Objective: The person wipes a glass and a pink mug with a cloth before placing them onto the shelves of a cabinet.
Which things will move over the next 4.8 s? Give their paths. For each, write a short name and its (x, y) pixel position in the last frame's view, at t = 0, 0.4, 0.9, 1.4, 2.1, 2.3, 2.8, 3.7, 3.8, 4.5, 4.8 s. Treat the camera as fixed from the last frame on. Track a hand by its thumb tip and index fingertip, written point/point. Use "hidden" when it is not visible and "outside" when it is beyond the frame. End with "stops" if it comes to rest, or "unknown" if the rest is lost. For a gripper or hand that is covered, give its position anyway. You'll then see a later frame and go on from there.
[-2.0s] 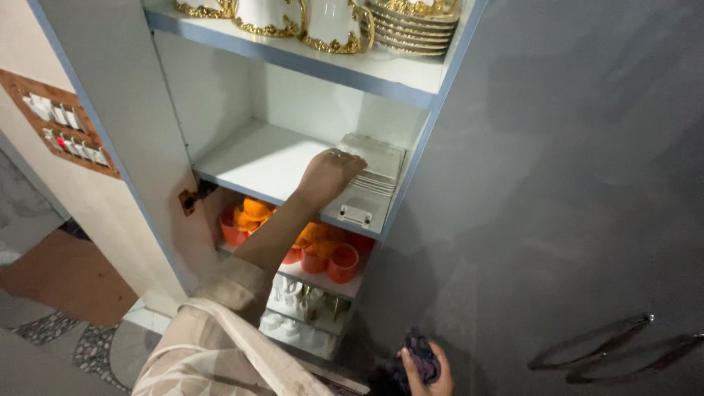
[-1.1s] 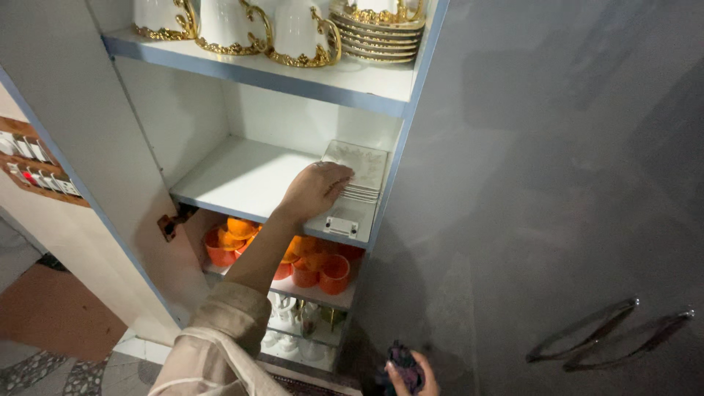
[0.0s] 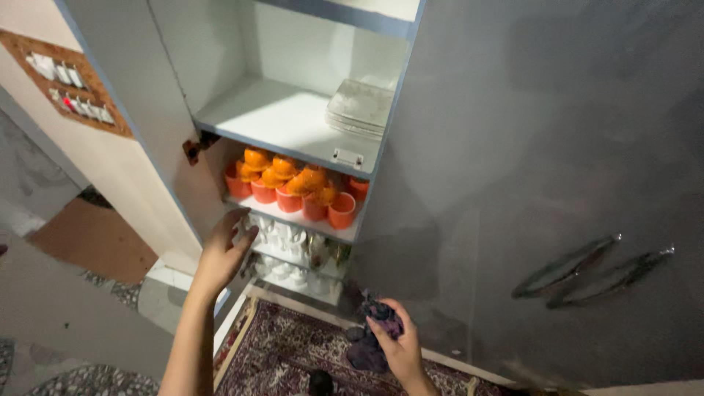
dark purple cloth: (374, 333) (379, 361) (352, 371) outside outside outside outside outside outside outside outside
left hand: (253, 229)/(244, 210) (262, 292)/(259, 275) outside/(233, 386) outside outside outside outside outside outside outside outside
right hand: (373, 318)/(377, 307) (402, 332)/(390, 321) (368, 361)/(355, 336) outside outside outside outside outside outside outside outside

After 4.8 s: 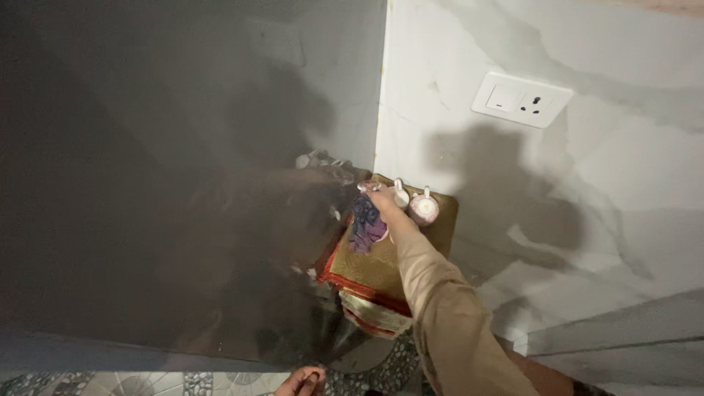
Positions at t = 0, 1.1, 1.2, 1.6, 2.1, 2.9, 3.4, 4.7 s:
dark purple cloth: (366, 223) outside outside outside outside outside outside outside
clear footed glass: (371, 188) (409, 364) (409, 386) outside outside outside outside outside
left hand: (331, 355)/(338, 351) (396, 353)/(405, 359) (400, 358)/(408, 368) outside outside outside outside unknown
right hand: (362, 189)/(362, 183) (406, 393)/(441, 360) outside outside outside outside outside outside

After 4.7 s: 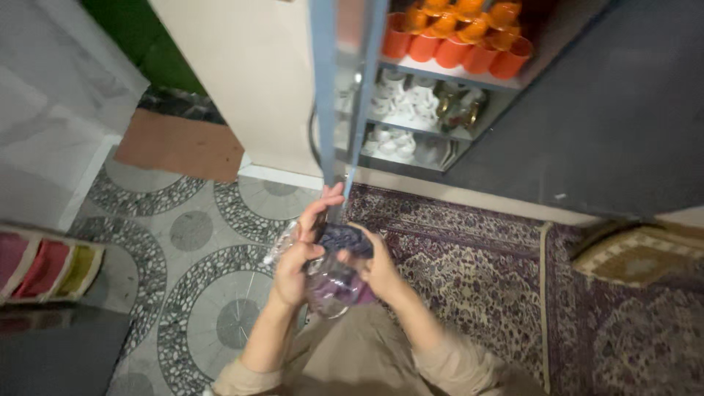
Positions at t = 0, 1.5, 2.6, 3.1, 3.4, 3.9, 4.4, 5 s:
dark purple cloth: (343, 264) (554, 119) (622, 101) (583, 178) (575, 116) (564, 155) (567, 170) (580, 163)
clear footed glass: (317, 270) (502, 99) (603, 113) (596, 123) (570, 100) (554, 150) (537, 176) (549, 151)
left hand: (317, 254)/(344, 199) (505, 78)/(515, 72) (601, 94)/(582, 114) (611, 85)/(591, 126) (622, 76)/(598, 101) (542, 115)/(527, 150) (533, 120)/(518, 154) (594, 161)/(580, 136)
right hand: (340, 255)/(347, 229) (571, 102)/(530, 96) (586, 151)/(644, 81) (589, 170)/(568, 167) (540, 141)/(582, 88) (560, 173)/(528, 124) (556, 173)/(539, 160) (592, 104)/(529, 127)

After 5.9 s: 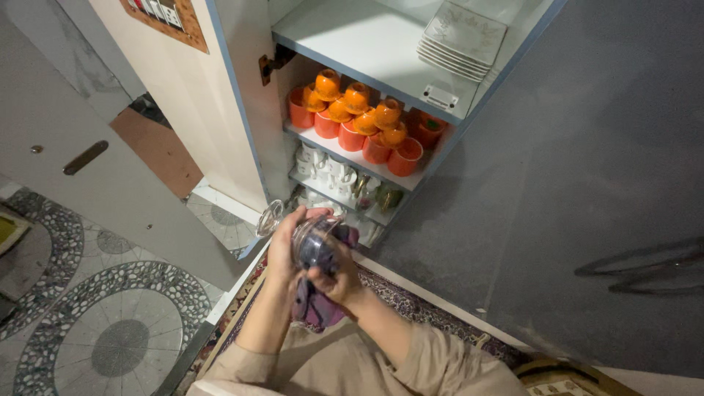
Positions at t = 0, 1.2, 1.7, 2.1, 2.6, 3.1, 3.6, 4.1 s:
dark purple cloth: (321, 280) (353, 279) (325, 278) (374, 270) (345, 257) (361, 256) (383, 240) (357, 282)
clear footed glass: (306, 236) (303, 247) (313, 240) (334, 267) (332, 241) (352, 243) (353, 221) (366, 248)
left hand: (298, 205)/(325, 208) (291, 228)/(317, 217) (306, 225)/(319, 202) (311, 220)/(336, 213) (327, 205)/(319, 232) (336, 236)/(328, 261) (387, 231)/(373, 243) (340, 218)/(354, 226)
right hand: (313, 275)/(309, 236) (344, 250)/(329, 237) (325, 271)/(327, 245) (370, 232)/(355, 233) (333, 272)/(354, 232) (343, 267)/(360, 232) (357, 251)/(370, 228) (358, 281)/(352, 239)

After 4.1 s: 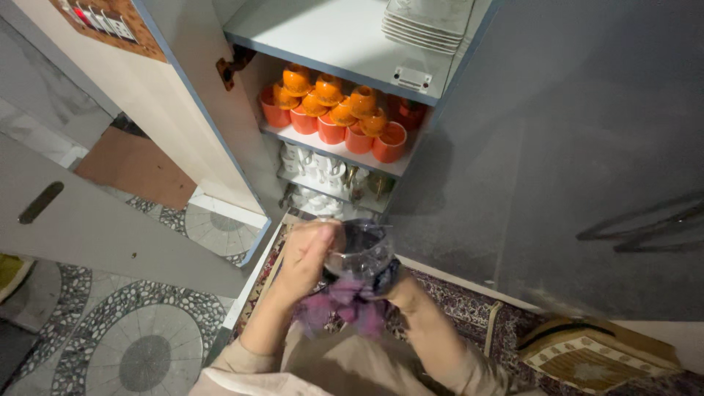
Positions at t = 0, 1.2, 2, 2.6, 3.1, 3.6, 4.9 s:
dark purple cloth: (352, 291) (348, 301) (356, 266) (338, 285) (329, 303) (351, 276) (319, 264)
clear footed glass: (357, 255) (346, 256) (303, 236) (306, 245) (294, 302) (297, 271) (267, 278)
left hand: (325, 228)/(342, 234) (328, 250)/(312, 265) (309, 245)/(304, 265) (284, 225)/(284, 261) (305, 244)/(300, 261) (311, 275)/(316, 247) (245, 259)/(262, 248)
right hand: (352, 291)/(343, 246) (360, 296)/(347, 282) (362, 247)/(345, 239) (332, 296)/(347, 277) (333, 307)/(317, 283) (352, 242)/(330, 240) (282, 283)/(303, 245)

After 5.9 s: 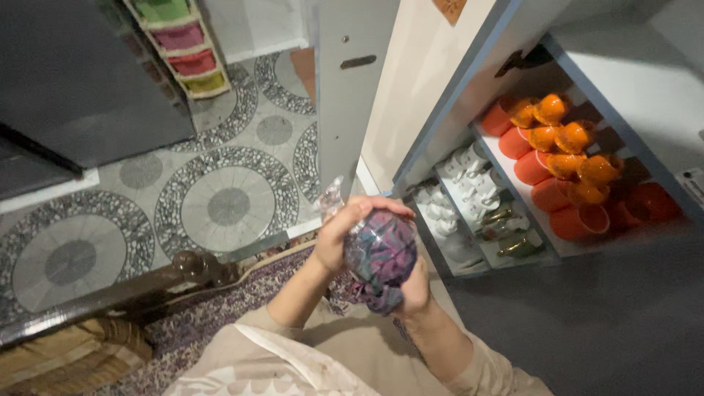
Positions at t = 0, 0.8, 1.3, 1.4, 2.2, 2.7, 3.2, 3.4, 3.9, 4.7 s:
dark purple cloth: (384, 261) (378, 239) (384, 277) (386, 278) (379, 272) (370, 291) (384, 296) (397, 294) (413, 287) (447, 234)
clear footed glass: (365, 233) (344, 218) (356, 273) (358, 264) (353, 261) (351, 262) (369, 266) (374, 258) (394, 258) (427, 218)
left hand: (364, 204)/(398, 209) (361, 214)/(391, 199) (359, 248)/(389, 197) (360, 248)/(394, 202) (354, 235)/(373, 226) (345, 240)/(365, 241) (365, 245)/(384, 239) (367, 236)/(384, 235) (406, 283)/(408, 215) (430, 197)/(411, 216)
right hand: (394, 256)/(376, 229) (361, 269)/(360, 248) (372, 249)/(371, 230) (385, 247)/(369, 233) (372, 256)/(382, 239) (395, 283)/(393, 262) (414, 267)/(386, 257) (434, 264)/(408, 249) (443, 253)/(419, 246) (423, 253)/(469, 218)

